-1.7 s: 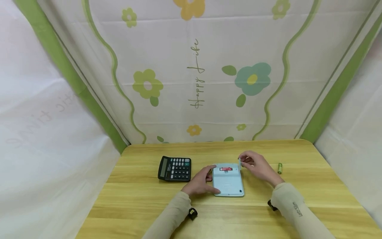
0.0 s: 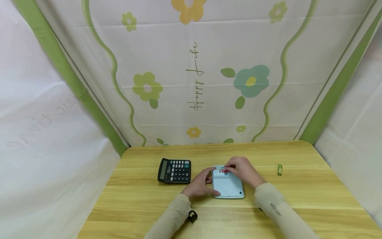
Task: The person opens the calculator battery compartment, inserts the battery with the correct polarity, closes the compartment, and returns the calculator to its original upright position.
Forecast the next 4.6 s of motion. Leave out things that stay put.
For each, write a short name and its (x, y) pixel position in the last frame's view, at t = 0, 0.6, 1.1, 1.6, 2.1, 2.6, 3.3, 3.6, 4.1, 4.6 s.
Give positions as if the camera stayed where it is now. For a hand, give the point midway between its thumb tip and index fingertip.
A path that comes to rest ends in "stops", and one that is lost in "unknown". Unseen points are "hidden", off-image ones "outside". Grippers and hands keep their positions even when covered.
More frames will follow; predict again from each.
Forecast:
right hand: (226, 170) (223, 174) (225, 175) (226, 175) (226, 175) (227, 178) (229, 177) (234, 177) stops

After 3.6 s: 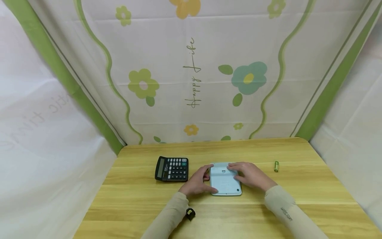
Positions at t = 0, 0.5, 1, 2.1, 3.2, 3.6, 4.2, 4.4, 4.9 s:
light blue calculator: (226, 179) (225, 180) (225, 180) (225, 171) (231, 168) (227, 167) (223, 167) stops
light blue battery cover: (223, 169) (223, 169) (223, 169) (229, 162) hidden hidden hidden hidden hidden
left hand: (215, 179) (215, 179) (216, 178) (217, 165) (228, 171) (223, 176) (218, 176) stops
right hand: (231, 175) (232, 178) (231, 178) (233, 165) (242, 156) (241, 164) (237, 172) stops

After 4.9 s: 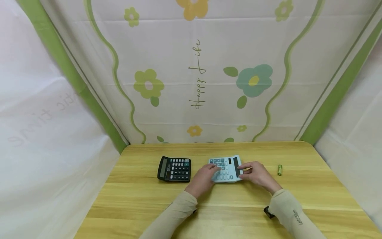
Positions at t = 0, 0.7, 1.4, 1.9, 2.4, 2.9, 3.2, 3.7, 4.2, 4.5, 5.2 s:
light blue calculator: (226, 169) (233, 169) (236, 168) (234, 170) (231, 173) (228, 172) (223, 170) (215, 168) (208, 168) stops
left hand: (218, 178) (223, 182) (226, 183) (222, 180) (219, 177) (214, 175) (212, 181) (204, 184) (198, 187) stops
right hand: (239, 175) (247, 173) (251, 172) (249, 165) (245, 166) (242, 167) (238, 169) (229, 172) (221, 173) stops

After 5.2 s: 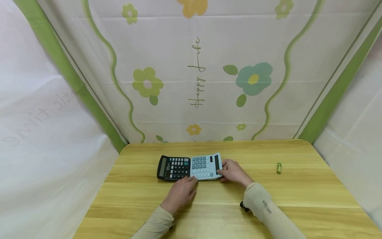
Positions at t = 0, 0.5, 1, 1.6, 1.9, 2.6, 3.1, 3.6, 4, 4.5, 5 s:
black calculator: (174, 168) (174, 168) (174, 168) (174, 168) (174, 170) (166, 187) (178, 203) (194, 211) (200, 211) (210, 205) (220, 200)
left hand: (197, 188) (197, 188) (189, 180) (159, 167) (160, 170) (152, 183) (168, 191) (188, 193) (194, 191) (198, 192) (205, 197)
right hand: (219, 172) (219, 172) (221, 161) (202, 169) (197, 174) (197, 180) (197, 186) (200, 189) (207, 192) (221, 190) (233, 187)

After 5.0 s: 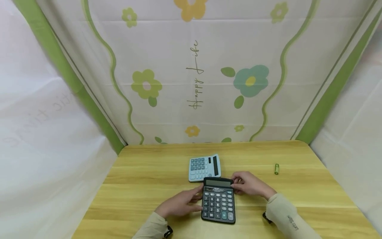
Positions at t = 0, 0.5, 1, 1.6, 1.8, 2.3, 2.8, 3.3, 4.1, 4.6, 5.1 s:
black calculator: (218, 200) (226, 200) (228, 200) (228, 200) (228, 200) (229, 201) (229, 200) stops
left hand: (203, 197) (209, 200) (212, 200) (211, 196) (212, 197) (213, 202) (214, 202) (215, 200) (219, 195) (222, 193) (224, 194)

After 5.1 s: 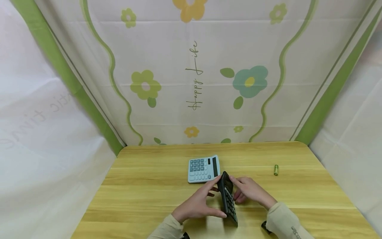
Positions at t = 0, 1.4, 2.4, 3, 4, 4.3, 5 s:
black calculator: (228, 199) (232, 202) (234, 202) (235, 203) (232, 204) stops
left hand: (223, 195) (228, 203) (229, 204) (229, 206) (220, 205) unknown
right hand: (230, 183) (230, 186) (232, 185) (237, 181) (241, 190) stops

